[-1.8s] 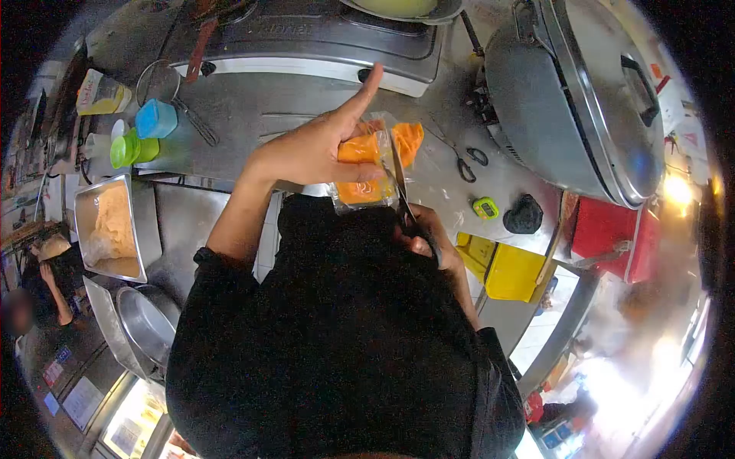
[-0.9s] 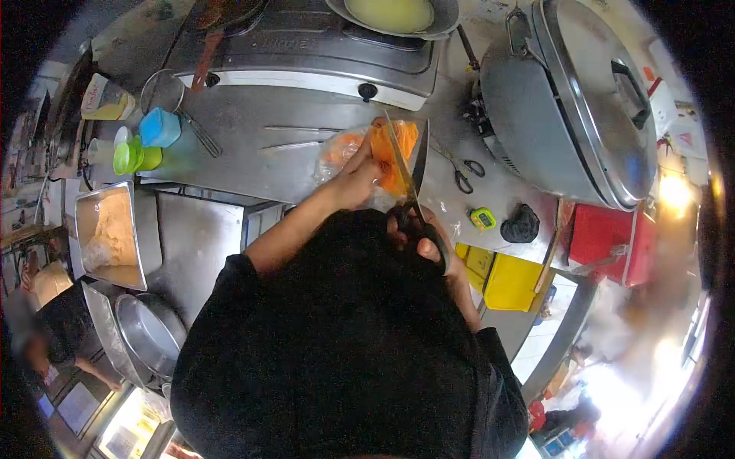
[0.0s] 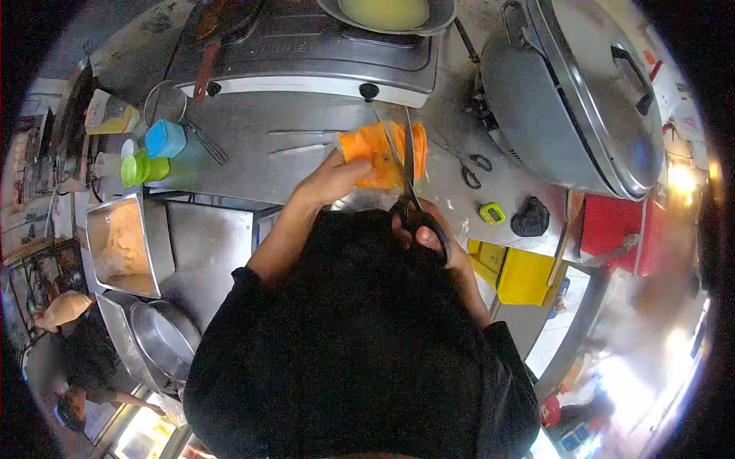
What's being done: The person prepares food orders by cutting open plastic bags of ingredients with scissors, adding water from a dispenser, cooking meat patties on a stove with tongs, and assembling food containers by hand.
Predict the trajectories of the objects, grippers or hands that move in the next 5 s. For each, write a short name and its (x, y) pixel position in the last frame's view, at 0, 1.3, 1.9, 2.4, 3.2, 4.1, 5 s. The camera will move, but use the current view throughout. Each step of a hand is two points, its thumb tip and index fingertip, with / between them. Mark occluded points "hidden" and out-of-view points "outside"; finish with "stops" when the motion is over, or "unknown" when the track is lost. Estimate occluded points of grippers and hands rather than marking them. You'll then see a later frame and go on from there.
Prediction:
black-handled scissors: (409, 193) (405, 203) (455, 165) (439, 169) stops
black-handled scissors: (462, 160) (462, 160) (462, 160) (468, 151) (480, 224) (381, 206) (393, 217)
orange sauce packets: (379, 154) (346, 129) (335, 117) (341, 132) (344, 120) (346, 143) (371, 179)
left hand: (371, 164)/(387, 148) (346, 148)/(349, 128) (336, 125)/(333, 104) (333, 142)/(339, 126) (332, 126)/(339, 107) (341, 139)/(347, 122) (388, 195)/(397, 173)
right hand: (422, 237)/(399, 221) (409, 248)/(403, 230) (453, 175)/(460, 164) (475, 163)/(479, 155) (474, 278)/(461, 237) (408, 256)/(380, 240) (409, 260)/(378, 237)

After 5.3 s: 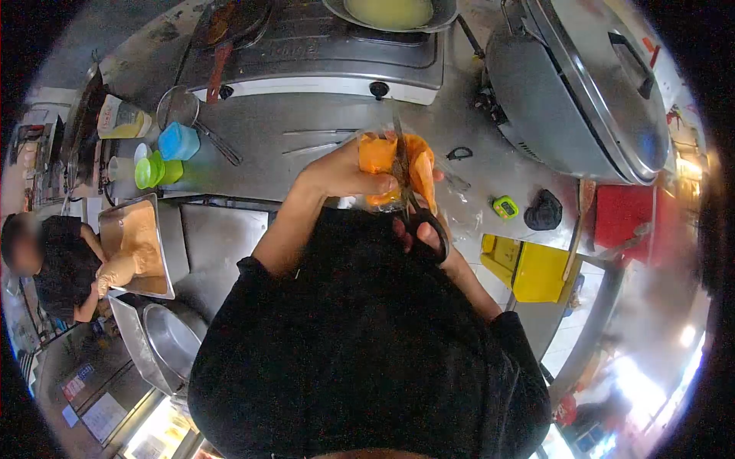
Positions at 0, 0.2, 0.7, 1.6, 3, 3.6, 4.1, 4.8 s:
black-handled scissors: (405, 192) (411, 187) (409, 174) (488, 157) (451, 156) (451, 156) (451, 156) (474, 169)
orange sauce packets: (388, 166) (391, 168) (390, 174) (299, 134) (385, 111) (385, 111) (385, 111) hidden
strip of orange sauce packets: hidden hidden hidden hidden hidden hidden (381, 169) (366, 140)
clear plastic bag of sauce packets: (393, 173) (393, 173) (393, 173) (393, 173) (371, 152) (353, 153) (405, 173) (405, 173)
left hand: (397, 189)/(420, 153) (396, 188)/(400, 167) (391, 190)/(396, 174) (314, 135)/(310, 134) (382, 162)/(390, 144) (373, 171)/(378, 148) (380, 179)/(381, 171) (351, 121)/(362, 111)
right hand: (424, 235)/(389, 208) (428, 222)/(400, 211) (419, 211)/(394, 192) (485, 178)/(498, 178) (394, 153)/(397, 144) (400, 158)/(404, 155) (470, 141)/(469, 149) (473, 189)/(481, 184)

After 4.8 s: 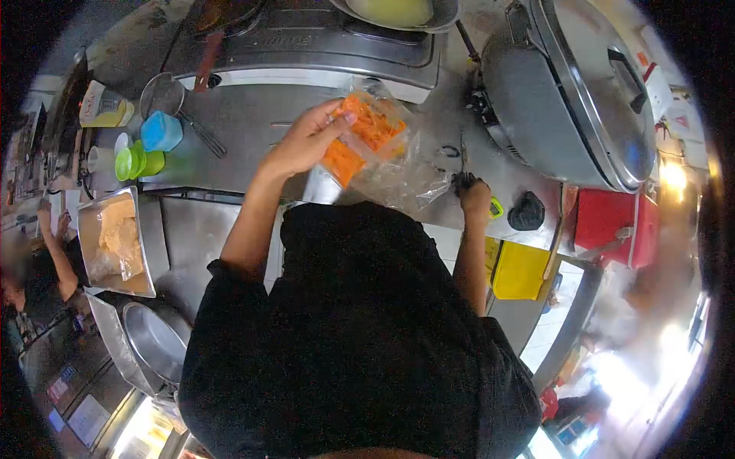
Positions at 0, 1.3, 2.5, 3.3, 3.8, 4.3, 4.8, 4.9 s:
black-handled scissors: (464, 170) (407, 200) (396, 198) (394, 188) (393, 183) (392, 180) (396, 171) (395, 169)
strip of orange sauce packets: (364, 138) (384, 137) (368, 156) (369, 147) (367, 147) (368, 144) stops
left hand: (352, 118)/(362, 108) (390, 111)/(394, 121) (366, 131)/(386, 121) (363, 119)/(371, 129) (373, 120)/(379, 135) (364, 113)/(375, 132) (366, 99)/(373, 121) (369, 100)/(370, 123)
right hand: (459, 188)/(468, 184) (411, 242)/(414, 234) (415, 251)/(388, 233) (414, 242)/(398, 233) (413, 238)/(400, 231) (416, 239)/(401, 231) (420, 233)/(399, 228) (416, 230)/(400, 230)

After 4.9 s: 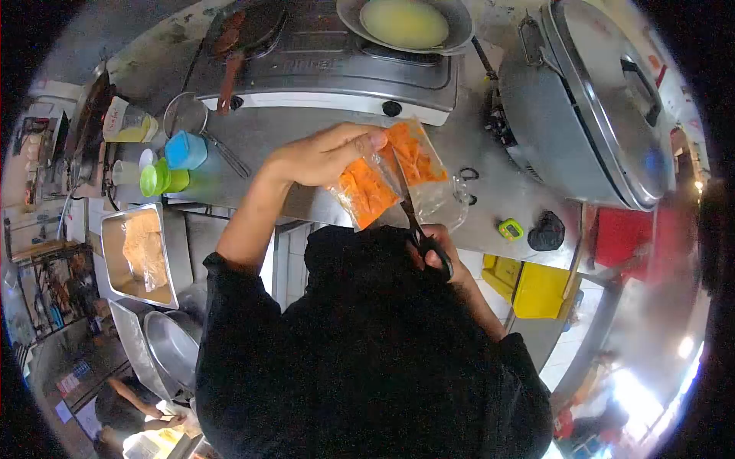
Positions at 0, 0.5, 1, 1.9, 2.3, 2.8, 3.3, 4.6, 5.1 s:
black-handled scissors: (409, 208) (403, 211) (413, 206) (404, 211) (400, 213) (397, 213) (409, 195) (478, 202) (478, 202)
strip of orange sauce packets: (388, 173) (388, 177) (399, 156) (382, 153) (382, 157) (388, 160) (397, 161) (381, 204) (366, 235)
left hand: (385, 135)/(387, 155) (390, 136)/(395, 163) (387, 171)/(393, 136) (345, 180)/(394, 134) (352, 175)/(399, 141) (353, 177)/(398, 147) (364, 175)/(407, 144) (385, 207)/(384, 202) (360, 234)/(370, 231)
right hand: (431, 261)/(418, 258) (430, 259)/(415, 259) (426, 251)/(415, 244) (457, 264)/(404, 262) (436, 263)/(400, 262) (423, 254)/(398, 259) (428, 229)/(395, 247) (396, 218)/(398, 196) (399, 245)/(388, 226)

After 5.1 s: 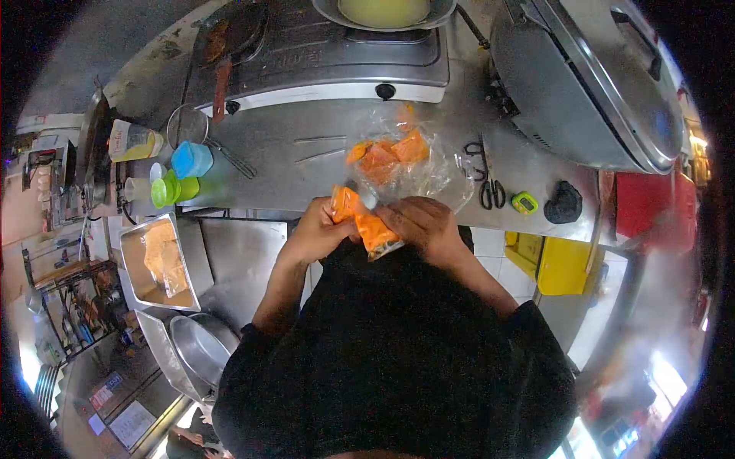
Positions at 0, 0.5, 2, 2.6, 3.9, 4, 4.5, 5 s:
clear plastic bag of sauce packets: (404, 161) (404, 161) (404, 161) (404, 161) (407, 162) (413, 163) (398, 179) (407, 176)
left hand: (358, 220)/(367, 216) (369, 224)/(373, 216) (363, 238)/(372, 240) (347, 248)/(348, 248) (348, 151)/(335, 138) (379, 174)/(373, 160) (380, 195)/(376, 168) (364, 146)/(369, 145)
right hand: (398, 227)/(383, 210) (398, 222)/(392, 212) (387, 215)/(388, 216) (408, 209)/(403, 210) (461, 105)/(456, 102) (424, 108)/(422, 104) (404, 124)/(413, 123) (425, 161)/(426, 156)

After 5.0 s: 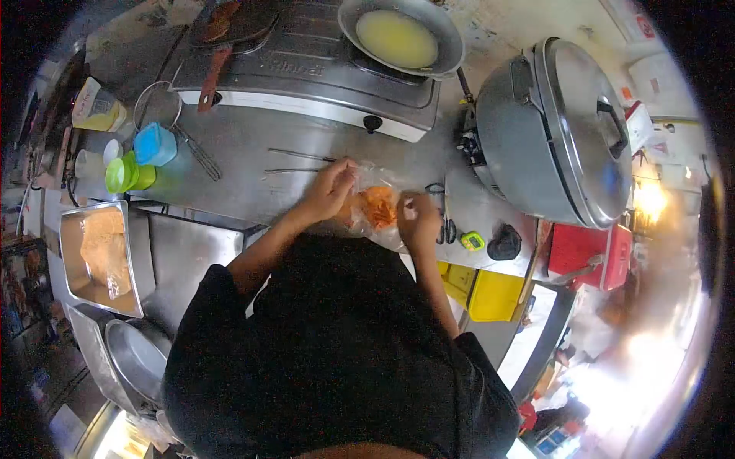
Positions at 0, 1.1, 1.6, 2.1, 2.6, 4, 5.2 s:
clear plastic bag of sauce packets: (377, 207) (376, 209) (363, 203) (393, 223) (449, 386) (479, 458) (563, 415)
left hand: (355, 175)/(357, 174) (359, 216)/(356, 199) (324, 180)/(322, 170) (419, 239)/(425, 228) (465, 445)/(468, 439) (486, 454)/(482, 450) (570, 414)/(568, 416)
right hand: (405, 198)/(407, 193) (372, 143)/(378, 128) (409, 196)/(423, 175) (394, 233)/(399, 226) (441, 396)/(447, 389) outside (563, 418)/(562, 417)

